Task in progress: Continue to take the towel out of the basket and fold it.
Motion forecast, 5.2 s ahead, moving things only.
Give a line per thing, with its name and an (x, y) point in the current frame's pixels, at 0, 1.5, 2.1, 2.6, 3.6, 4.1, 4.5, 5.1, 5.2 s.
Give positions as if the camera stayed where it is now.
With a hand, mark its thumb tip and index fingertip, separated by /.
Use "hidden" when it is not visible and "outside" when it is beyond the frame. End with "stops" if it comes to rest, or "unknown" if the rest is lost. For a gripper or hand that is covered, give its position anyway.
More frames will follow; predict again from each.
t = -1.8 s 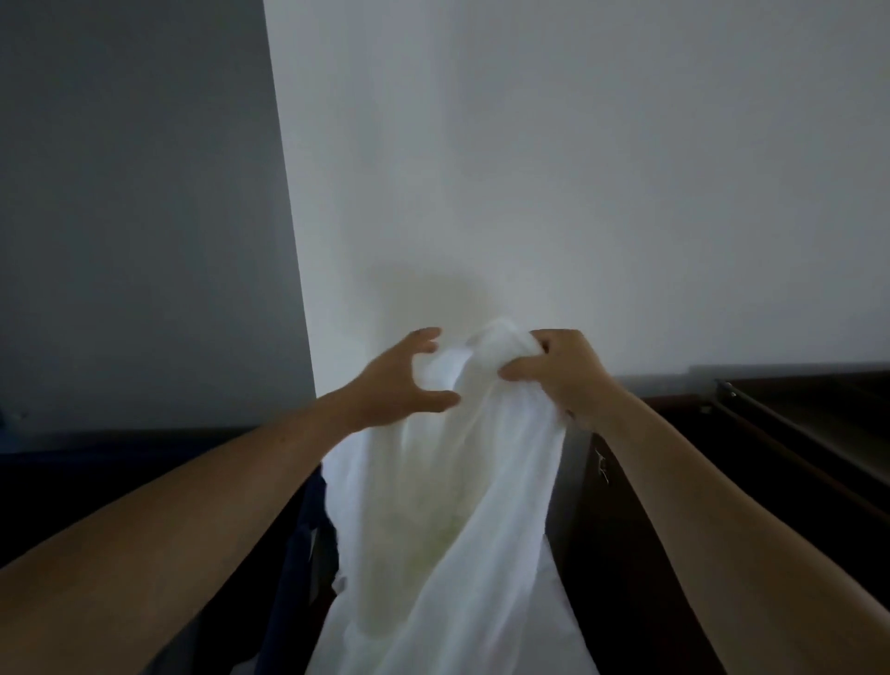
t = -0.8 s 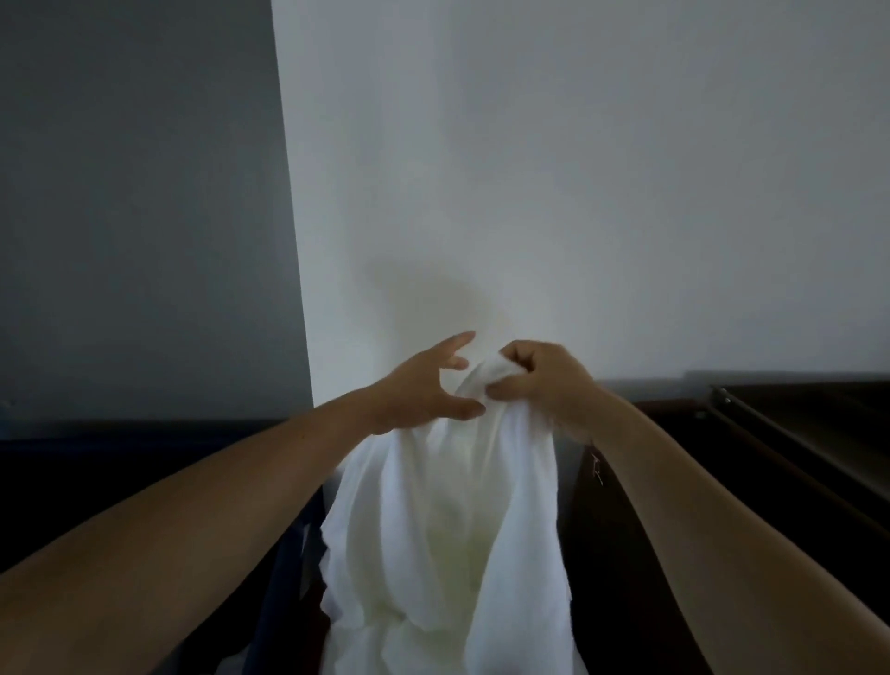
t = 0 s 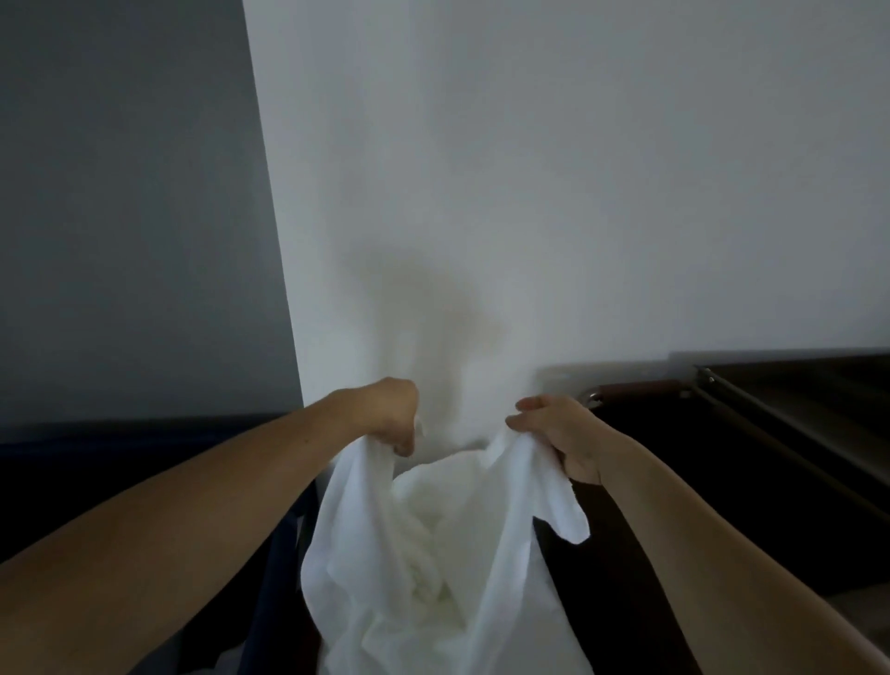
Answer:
white towel: (438, 550) (418, 530) (414, 516) (413, 517) (384, 416) (393, 428) (383, 436) (391, 455) (380, 467)
left hand: (398, 445)/(394, 433) (407, 386)/(425, 390) (413, 385)/(439, 380) (417, 386)/(436, 385) (301, 185)/(307, 205) (299, 216)/(302, 240) (268, 233)/(271, 255) (234, 262)/(247, 278) (236, 272)/(247, 290)
right hand: (504, 426)/(504, 411) (472, 418)/(464, 418) (426, 371)/(433, 386) (418, 383)/(431, 400) (428, 336)/(431, 348) (456, 332)/(454, 331) (466, 351)/(465, 350) (493, 354)/(488, 360) (494, 381)/(495, 391)

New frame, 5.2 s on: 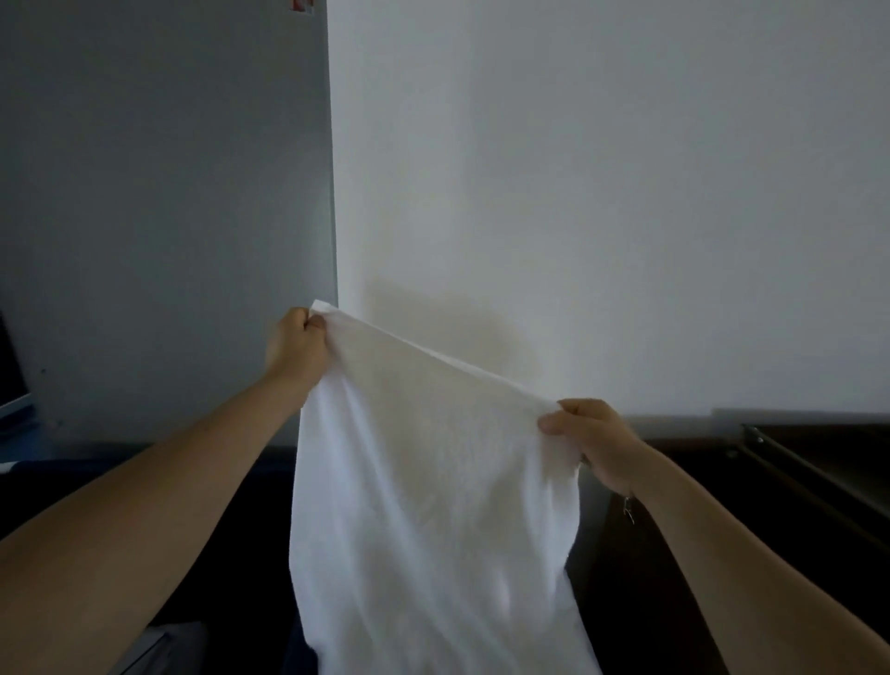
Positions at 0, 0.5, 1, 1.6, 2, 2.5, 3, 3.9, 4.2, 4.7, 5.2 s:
white towel: (431, 508) (420, 513) (418, 516) (419, 527) (407, 533) (404, 536) (421, 518) (426, 574) (424, 549) (466, 423) (487, 484)
left hand: (310, 316)/(317, 333) (286, 324)/(296, 338) (377, 305)/(373, 327) (341, 305)/(341, 327) (320, 309)/(320, 333) (318, 309)/(320, 335) (291, 336)/(295, 357) (464, 454)/(464, 450) (446, 387)/(453, 386) (461, 167)/(477, 180) (436, 290)/(432, 313)
right hand: (543, 430)/(544, 440) (532, 456)/(541, 458) (474, 449)/(484, 482) (514, 494)/(522, 514) (482, 538)/(490, 535) (475, 526)/(487, 534) (521, 451)/(526, 428) (452, 439)/(457, 439) (465, 468)/(466, 438) (508, 361)/(507, 337) (503, 425)/(529, 409)

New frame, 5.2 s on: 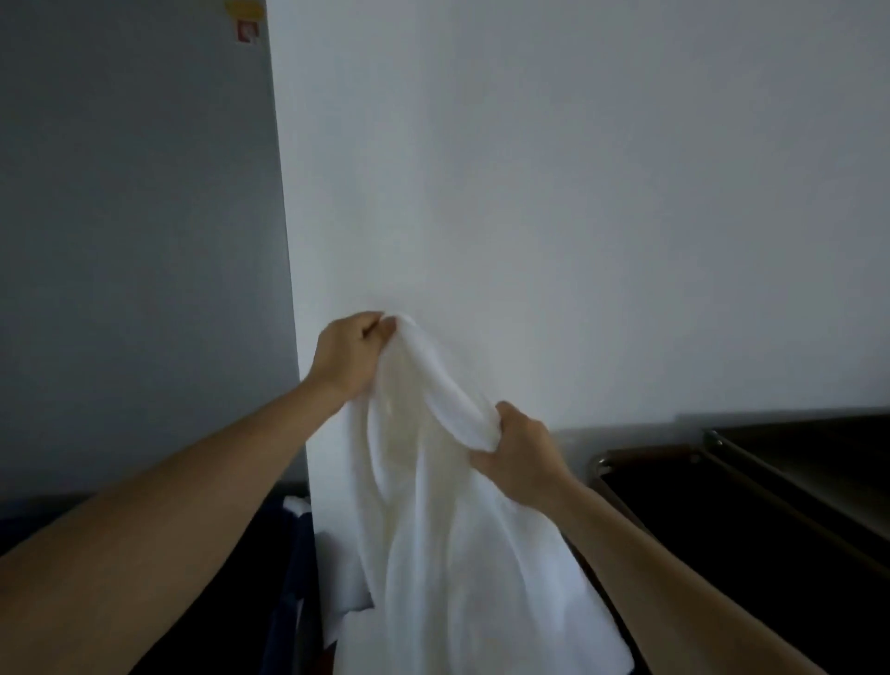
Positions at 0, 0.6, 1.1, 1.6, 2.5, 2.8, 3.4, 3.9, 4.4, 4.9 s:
white towel: (452, 515) (393, 532) (391, 551) (402, 560) (412, 596) (418, 580) (419, 577) (416, 584) (418, 577) (439, 588)
left hand: (390, 317)/(388, 340) (359, 358)/(361, 379) (399, 399)/(402, 416) (409, 404)/(415, 416) (436, 420)/(429, 445) (403, 380)/(398, 404) (299, 396)/(287, 426) (294, 400)/(282, 433) (302, 404)/(285, 436) (314, 414)/(312, 425)
right hand: (465, 451)/(491, 433) (406, 501)/(433, 490) (429, 452)/(429, 458) (427, 450)/(438, 456) (462, 435)/(467, 459) (484, 456)/(491, 478) (577, 509)/(578, 504) (558, 527)/(548, 546) (571, 483)/(575, 493) (588, 473)/(597, 475)

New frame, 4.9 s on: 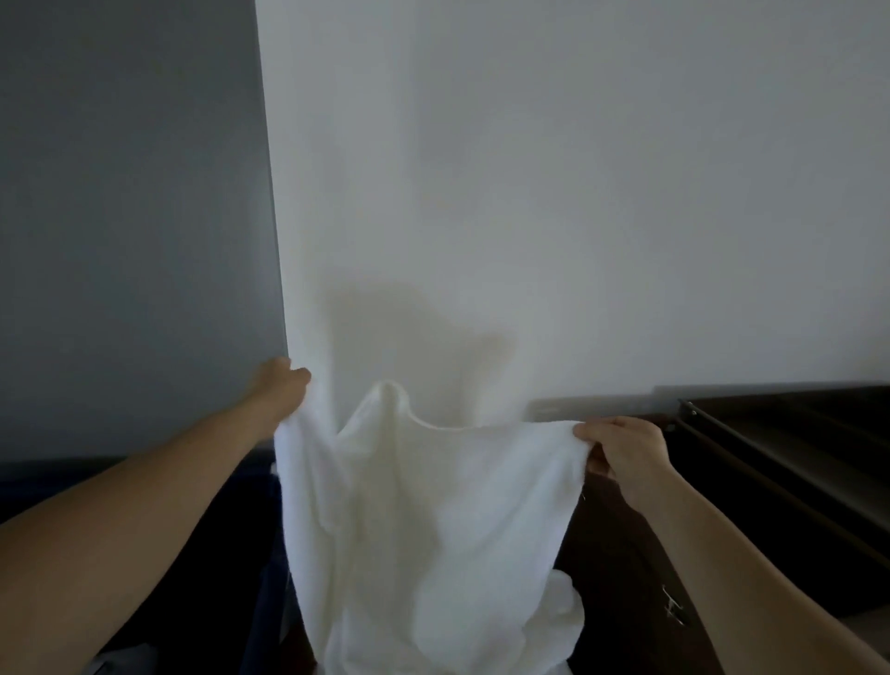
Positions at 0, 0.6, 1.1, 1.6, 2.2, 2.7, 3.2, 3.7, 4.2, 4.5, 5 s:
white towel: (428, 543) (462, 579) (459, 591) (447, 560) (431, 528) (421, 472) (417, 318) (446, 293) (464, 359) (454, 391) (434, 354)
left hand: (305, 378)/(302, 389) (466, 430)/(482, 441) (463, 453)/(470, 452) (416, 400)/(425, 395) (354, 326)/(359, 319) (296, 310)/(298, 313) (245, 139)/(258, 139) (259, 106)/(274, 100) (268, 148)/(281, 152) (302, 202)/(302, 233) (271, 135)/(264, 156)
right hand: (573, 437)/(582, 438) (474, 440)/(475, 444) (482, 453)/(454, 444) (490, 464)/(486, 438) (512, 496)/(506, 491) (530, 392)/(541, 399) (553, 118)/(564, 113) (619, 49)/(641, 17) (590, 160)/(582, 168) (584, 258)/(567, 255) (565, 166)/(570, 175)

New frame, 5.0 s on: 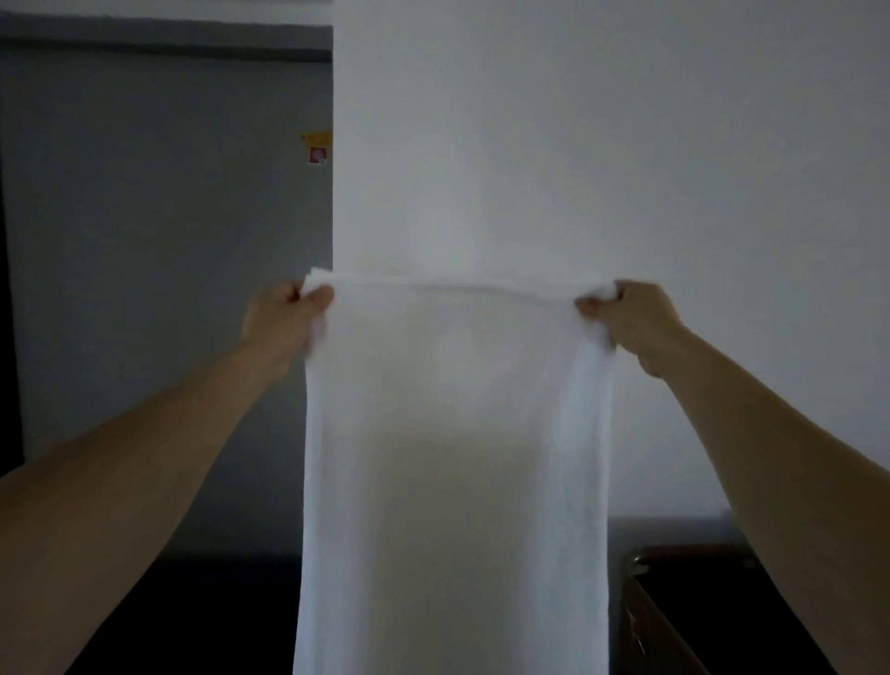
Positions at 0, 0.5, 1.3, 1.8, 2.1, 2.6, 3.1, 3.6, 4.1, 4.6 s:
white towel: (456, 473) (477, 474) (477, 569) (475, 427) (479, 509) outside outside outside outside outside
left hand: (328, 287)/(321, 304) (331, 252)/(326, 267) (350, 381)/(344, 392) (333, 248)/(328, 257) (299, 333)/(292, 341) outside outside outside outside outside
right hand: (576, 300)/(582, 307) (616, 266)/(627, 282) (581, 387)/(588, 392) (601, 276)/(608, 284) (637, 355)/(644, 367) outside outside outside outside outside

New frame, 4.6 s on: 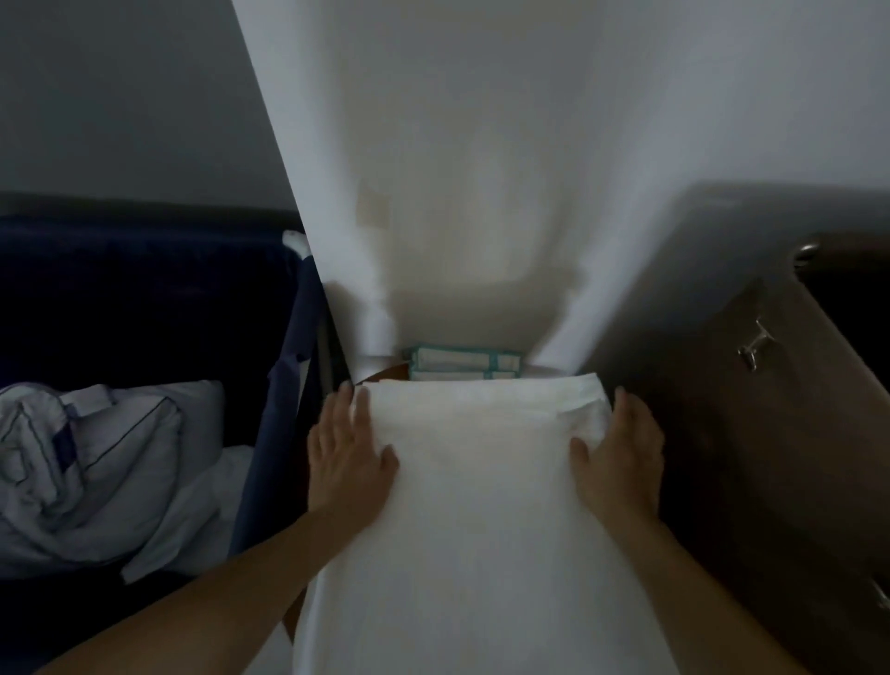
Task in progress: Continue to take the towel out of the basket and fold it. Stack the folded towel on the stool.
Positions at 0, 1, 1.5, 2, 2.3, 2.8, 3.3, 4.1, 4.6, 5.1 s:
white towel: (480, 522) (471, 554) (472, 559) (498, 469) (504, 380) (481, 503) (490, 498) (490, 498) (490, 498) hidden
left hand: (388, 442)/(354, 387) (352, 640)/(318, 623) outside/(339, 673) (356, 439)/(330, 437) (323, 395)/(321, 382) (354, 561)/(324, 557) (420, 613)/(374, 542) (219, 533)/(194, 467) (40, 472)/(31, 425) (139, 458)/(136, 434)
right hand: (574, 443)/(615, 398) (598, 656)/(655, 607) (605, 636)/(618, 637) (628, 460)/(646, 432) (675, 383)/(700, 354) (610, 562)/(633, 565) (580, 592)/(612, 524) (305, 571)/(348, 467) (130, 476)/(169, 411) (184, 478)/(214, 427)

